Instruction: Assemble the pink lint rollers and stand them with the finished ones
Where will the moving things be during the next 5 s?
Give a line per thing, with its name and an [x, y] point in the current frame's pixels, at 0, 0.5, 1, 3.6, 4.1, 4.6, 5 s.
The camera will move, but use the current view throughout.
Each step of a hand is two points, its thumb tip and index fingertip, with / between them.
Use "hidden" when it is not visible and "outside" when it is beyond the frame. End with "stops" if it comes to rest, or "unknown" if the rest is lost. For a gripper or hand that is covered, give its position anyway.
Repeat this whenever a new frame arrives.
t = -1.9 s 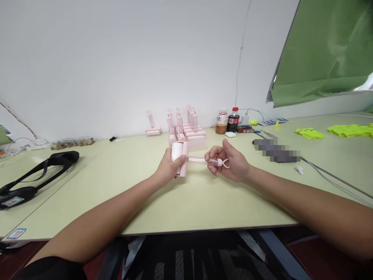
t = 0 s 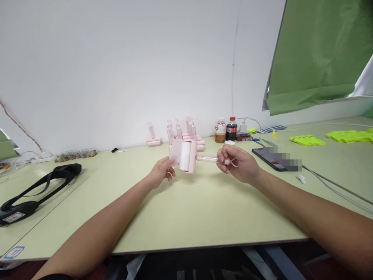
pink lint roller with heart-loop handle: [189, 156] [187, 162] [188, 169] [165, 141] stops
translucent pink roller cover: [175, 151] [182, 159] [185, 168] hidden hidden hidden hidden
left hand: [175, 158]/[178, 163] [185, 169]/[186, 169] [186, 185]/[186, 159] unknown
right hand: [225, 148]/[228, 159] [216, 154]/[220, 164] [214, 158]/[204, 166] unknown

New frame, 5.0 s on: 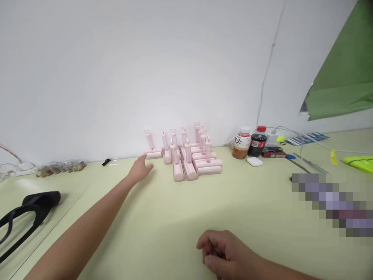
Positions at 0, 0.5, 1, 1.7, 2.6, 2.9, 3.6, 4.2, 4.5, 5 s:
pink lint roller frame: [154, 153] [148, 159] [165, 174] [194, 235] [201, 242] [200, 264] outside [164, 261] [158, 277] [158, 277]
translucent pink roller cover: [154, 156] [151, 161] [167, 174] [207, 226] [227, 196] stops
white adhesive roll: hidden hidden hidden [206, 227] [212, 225] [207, 237] [204, 235] [212, 215] [212, 216] [210, 229]
round pink end cap: hidden hidden hidden hidden hidden hidden [189, 216] [206, 206] [203, 208] [193, 226]
clear pink handle tube: [150, 142] [141, 150] [157, 162] [159, 217] [178, 220] [178, 231] [177, 277] [143, 225] [142, 224] [140, 222]
pink heart-loop handle cap: [148, 133] [137, 140] [153, 151] [139, 217] [158, 214] [157, 226] [155, 275] [129, 220] [129, 212] [129, 212]
left hand: [150, 166]/[146, 158] [150, 165]/[142, 160] [166, 179]/[159, 172] [193, 217]/[193, 218] [203, 247]/[192, 254] [204, 249]/[204, 226] [191, 259]/[191, 226] [161, 200]/[166, 199] [174, 209]/[180, 200] [194, 237]/[195, 224]
right hand: [206, 270]/[197, 257] [205, 269]/[196, 255] [202, 258]/[194, 250] [201, 232]/[193, 209] [202, 242]/[203, 221] [202, 253]/[198, 234] [198, 269]/[199, 241] [205, 233]/[205, 217] [213, 231]/[206, 212] [222, 240]/[207, 226]

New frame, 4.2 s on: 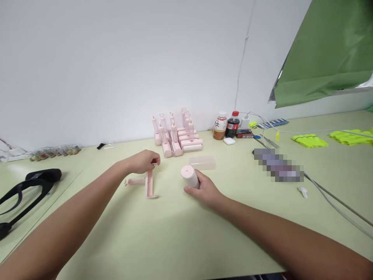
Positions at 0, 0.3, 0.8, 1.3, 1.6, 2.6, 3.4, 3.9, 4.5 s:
white adhesive roll: [191, 177] [191, 178] [188, 185] [187, 186] [192, 185] [187, 182] [169, 166] [169, 167] [179, 173]
round pink end cap: [187, 171] [185, 174] [177, 185] [175, 187] [177, 185] hidden [200, 177] stops
round pink end cap: hidden hidden hidden hidden hidden [199, 186] [207, 182] [212, 179] [212, 179]
left hand: [151, 168]/[156, 168] [162, 174]/[167, 169] [175, 189]/[177, 182] [173, 192]/[176, 187] [179, 189]/[180, 184] [179, 179]/[174, 186] [158, 166]/[159, 170] [159, 166]/[158, 171] [171, 171]/[169, 175]
right hand: [184, 187]/[186, 179] [191, 187]/[187, 176] [196, 192]/[187, 184] [197, 194]/[187, 186] [201, 192]/[193, 184] [200, 184]/[192, 178] [187, 190]/[185, 177] [187, 213]/[186, 187] [192, 194]/[193, 170]

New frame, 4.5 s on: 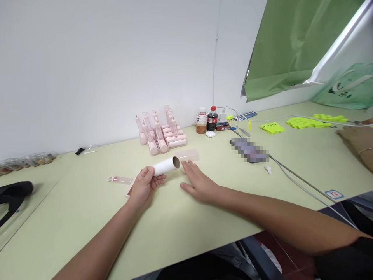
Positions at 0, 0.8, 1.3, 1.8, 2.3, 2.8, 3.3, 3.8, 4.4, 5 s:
pink lint roller frame: hidden [138, 183] [171, 182] [182, 181] [189, 161] stops
white adhesive roll: [166, 166] [208, 145] [203, 146] stops
clear pink handle tube: [122, 180] [142, 182] [158, 184] [168, 176] [176, 170] [180, 168] [178, 166] [172, 175] [163, 173] [161, 172]
pink heart-loop handle cap: [111, 179] hidden hidden hidden hidden hidden hidden [186, 185] [175, 184] [218, 157]
left hand: [158, 166]/[156, 171] [137, 174]/[143, 168] [167, 186]/[168, 181] [162, 175]/[162, 176] [178, 175]/[177, 175] [182, 172]/[179, 174] [181, 171]/[181, 168] [176, 168]/[179, 177] [150, 155]/[160, 169] [156, 157]/[166, 172]
right hand: [180, 185]/[180, 163] [204, 152]/[206, 141] [189, 160]/[188, 164] [182, 182]/[190, 183] [200, 170]/[196, 162] [186, 200]/[183, 176] [186, 198]/[183, 172] [175, 189]/[184, 188] [173, 185]/[178, 192] [216, 161]/[213, 158]

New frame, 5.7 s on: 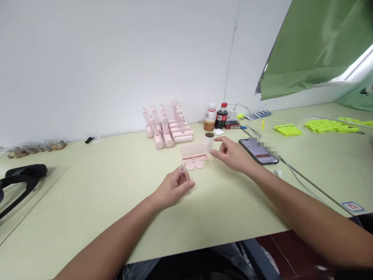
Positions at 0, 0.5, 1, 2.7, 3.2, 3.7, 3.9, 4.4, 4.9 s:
pink lint roller with heart-loop handle: [149, 129] [149, 129] [149, 129] [149, 129] [149, 129] [149, 129] [149, 129] [147, 129] [136, 125]
clear pink handle tube: [185, 176] [214, 149] stops
left hand: [194, 181]/[189, 185] [194, 180]/[192, 170] [190, 178]/[190, 174] [189, 177]/[189, 180] [188, 177]/[188, 181] [186, 180]/[188, 181] [173, 176]/[175, 176] [146, 121]/[140, 116] [130, 123]/[129, 123]
right hand: [210, 153]/[211, 144] [212, 144]/[216, 144] [211, 146]/[213, 140] unknown

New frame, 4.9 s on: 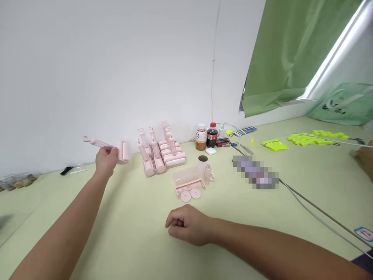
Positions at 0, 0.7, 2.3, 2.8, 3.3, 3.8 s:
pink lint roller with heart-loop handle: [121, 152] [95, 196] [125, 207] [140, 206] [155, 206] [169, 205]
translucent pink roller cover: [126, 152] [140, 176] [156, 186] stops
left hand: [115, 149]/[113, 150] [86, 186]/[89, 186] [122, 191]/[122, 190] unknown
right hand: [168, 234]/[164, 230] [141, 196]/[148, 183] unknown

